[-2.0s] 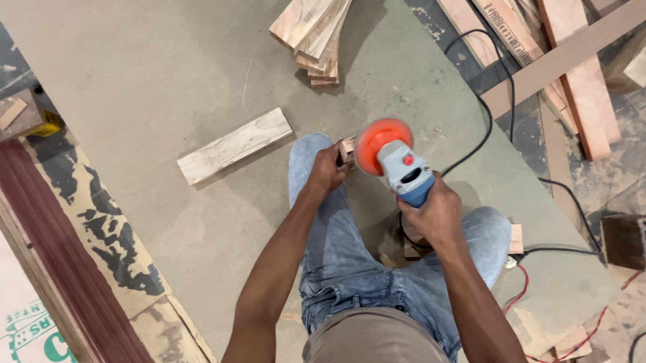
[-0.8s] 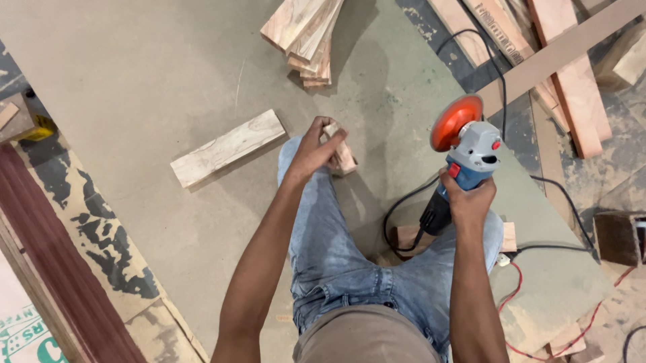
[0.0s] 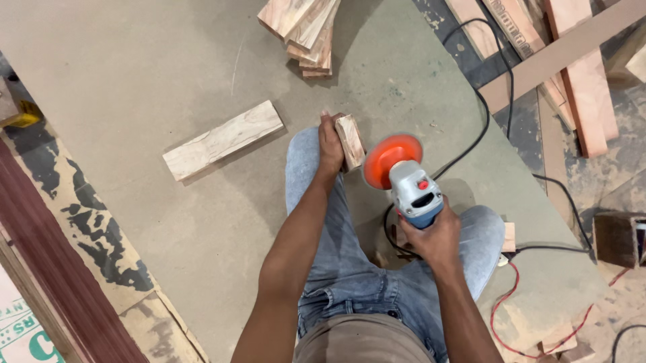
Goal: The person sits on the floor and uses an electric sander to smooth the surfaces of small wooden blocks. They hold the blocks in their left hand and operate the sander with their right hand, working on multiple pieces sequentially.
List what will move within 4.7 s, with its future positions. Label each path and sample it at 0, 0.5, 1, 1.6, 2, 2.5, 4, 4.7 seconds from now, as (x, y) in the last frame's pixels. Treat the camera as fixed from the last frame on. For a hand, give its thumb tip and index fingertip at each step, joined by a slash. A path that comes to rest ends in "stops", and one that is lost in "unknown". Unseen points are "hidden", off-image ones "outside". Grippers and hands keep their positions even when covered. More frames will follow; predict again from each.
blue electric sander with orange disc: (413, 193) (405, 198) (420, 190) (427, 189) (429, 188) (420, 192) (460, 182) (421, 200)
left hand: (322, 113)/(350, 124) (327, 112)/(351, 127) (327, 113)/(352, 130) (327, 111)/(352, 128) (328, 112)/(353, 128) (326, 114)/(352, 127) (324, 111)/(353, 133) (337, 113)/(360, 122)
right hand: (400, 214)/(424, 195) (394, 221)/(421, 198) (406, 213)/(430, 192) (412, 210)/(439, 190) (413, 209)/(437, 191) (408, 212)/(434, 192) (434, 194)/(454, 183) (405, 221)/(431, 203)

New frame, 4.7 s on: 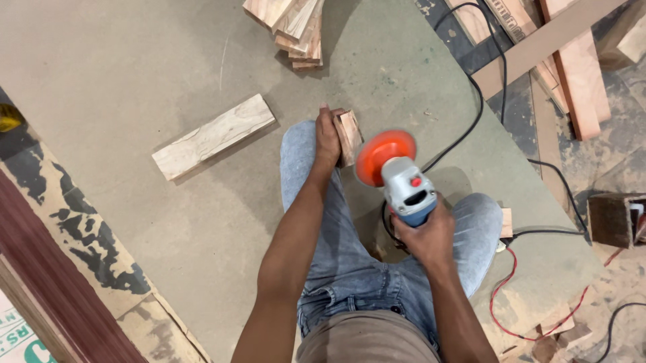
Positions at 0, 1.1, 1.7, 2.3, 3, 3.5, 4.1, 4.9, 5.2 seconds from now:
blue electric sander with orange disc: (408, 191) (405, 189) (403, 188) (410, 186) (469, 177) (447, 158) (424, 117) (444, 127) (490, 136)
short pinkish wooden plank: (348, 137) (346, 137) (345, 137) (344, 140) (342, 58) (289, 4) outside (297, 4) (297, 4)
short pale wooden plank: (213, 137) (213, 137) (213, 137) (213, 137) (213, 137) (213, 137) (213, 137) (275, 81) (347, 95)
left hand: (322, 107)/(346, 115) (321, 110)/(345, 124) (320, 109)/(343, 120) (319, 110)/(344, 127) (312, 27)/(322, 41) outside (305, 61)/(288, 32) (287, 119)/(250, 69) (374, 125)/(326, 74)
right hand: (393, 213)/(418, 193) (396, 213)/(417, 188) (395, 212)/(416, 188) (397, 206)/(418, 183) (456, 170)/(466, 167) (448, 149)/(447, 148) (418, 114)/(416, 112) (441, 126)/(434, 115) (474, 144)/(478, 125)

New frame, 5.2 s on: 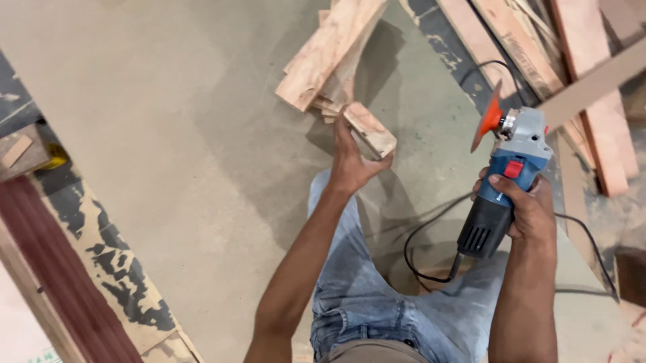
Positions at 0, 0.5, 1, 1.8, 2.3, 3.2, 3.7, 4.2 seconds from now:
blue electric sander with orange disc: (509, 173) (521, 169) (531, 172) (440, 185) (527, 187) (479, 221) (483, 211) (487, 215)
short pale wooden plank: (367, 133) (399, 163) (393, 164) (373, 176) (399, 161) (401, 142) (380, 165) (381, 176)
left hand: (391, 156)/(346, 108) (420, 183)/(367, 139) (382, 175)/(378, 148) (379, 176)/(387, 153) (391, 169)/(378, 128) (384, 127)/(397, 103) (336, 190)/(342, 197) (381, 191)/(373, 179)
right hand: (492, 181)/(496, 161) (501, 204)/(525, 174) (511, 206)/(538, 183) (450, 225)/(472, 192) (514, 194)/(510, 171) (485, 219)/(466, 206) (489, 209)/(470, 196) (494, 213)/(474, 204)

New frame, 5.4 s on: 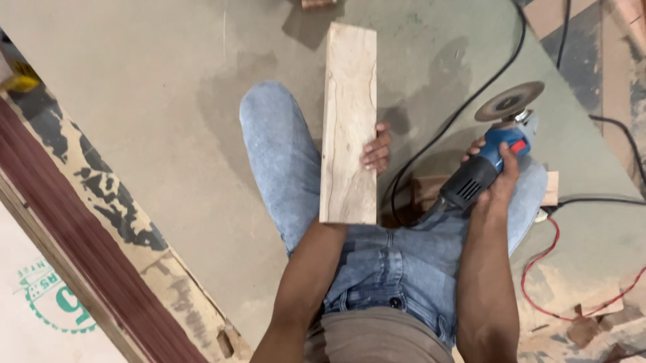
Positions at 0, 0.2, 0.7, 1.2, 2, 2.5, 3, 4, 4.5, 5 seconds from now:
blue electric sander with orange disc: (497, 151) (496, 154) (494, 156) (490, 163) (488, 166) (482, 167) (473, 165) (487, 128) (498, 127) (543, 90)
short pale wooden plank: (349, 125) (348, 124) (351, 126) (373, 141) (369, 108) (364, 87) (365, 105) (371, 109) stops
left hand: (361, 126)/(378, 130) (356, 123)/(376, 128) (353, 128)/(379, 130) (360, 125)/(378, 130) (332, 105)/(354, 116) (372, 82)/(348, 71) (389, 105)/(338, 79) (364, 128)/(354, 106) (366, 130)/(357, 109) (368, 131)/(364, 99)
right hand: (505, 147)/(489, 139) (506, 146)/(490, 137) (502, 148)/(487, 140) (500, 154)/(486, 146) (490, 162)/(479, 154) (486, 164)/(475, 154) (485, 158)/(467, 152) (517, 123)/(473, 122) (548, 118)/(486, 117) (527, 109)/(524, 73)

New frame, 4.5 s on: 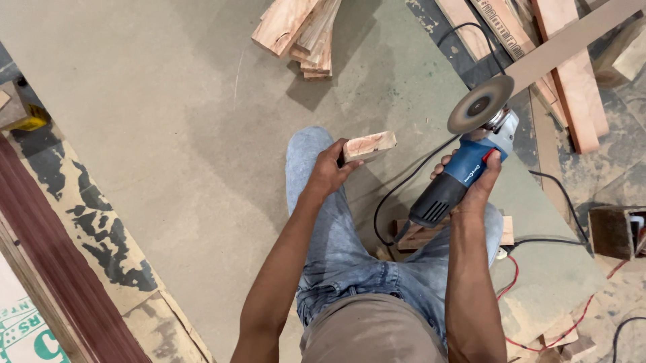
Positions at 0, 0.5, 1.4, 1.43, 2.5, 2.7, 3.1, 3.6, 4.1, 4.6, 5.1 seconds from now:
blue electric sander with orange disc: (468, 160) (499, 131) (433, 151) (427, 152) (477, 141) (459, 150) (467, 140) (408, 147) (456, 134) (547, 66) (497, 99)
short pale wooden plank: (368, 148) (367, 148) (360, 150) (357, 151) (369, 144) (366, 140) (367, 142) (349, 149) (368, 142) (359, 128) (359, 134)
left hand: (362, 163)/(354, 146) (365, 163)/(361, 138) (361, 165)/(359, 147) (361, 165)/(359, 147) (361, 161)/(358, 144) (361, 158)/(357, 139) (362, 158)/(358, 141) (354, 162)/(357, 140) (362, 158)/(359, 141) (352, 146)/(347, 124) (350, 150)/(347, 129)
right hand: (504, 152)/(458, 153) (490, 143)/(484, 119) (443, 189)/(464, 154) (440, 189)/(460, 153) (473, 180)/(507, 148) (465, 187)/(493, 157) (472, 179)/(505, 146) (428, 183)/(443, 143) (463, 172)/(492, 141) (514, 73)/(550, 57) (459, 113)/(492, 99)

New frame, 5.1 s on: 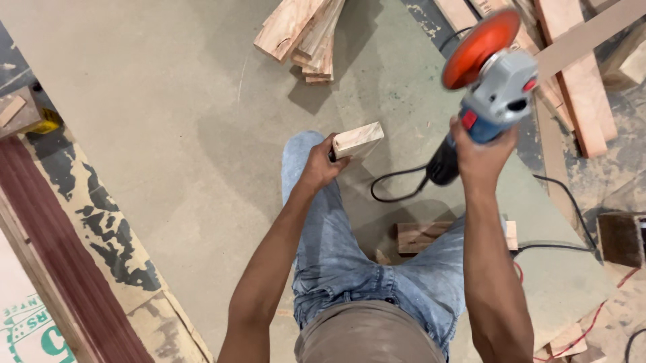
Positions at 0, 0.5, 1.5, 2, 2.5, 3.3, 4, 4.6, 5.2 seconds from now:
blue electric sander with orange disc: (491, 104) (405, 174) (381, 183) (418, 170) (408, 175) (413, 171) (408, 176) (414, 176) (418, 171)
short pale wooden plank: (357, 141) (351, 141) (337, 153) (355, 144) (351, 147) stops
left hand: (349, 157)/(346, 137) (350, 158)/(348, 137) (347, 167)/(348, 138) (348, 163)/(346, 143) stops
right hand: (454, 118)/(486, 104) (392, 194)/(418, 176) (376, 205)/(399, 177) (404, 190)/(426, 174) (396, 198)/(420, 176) (401, 194)/(426, 173) (399, 202)/(424, 179) (405, 200)/(429, 178) (406, 197)/(431, 177)

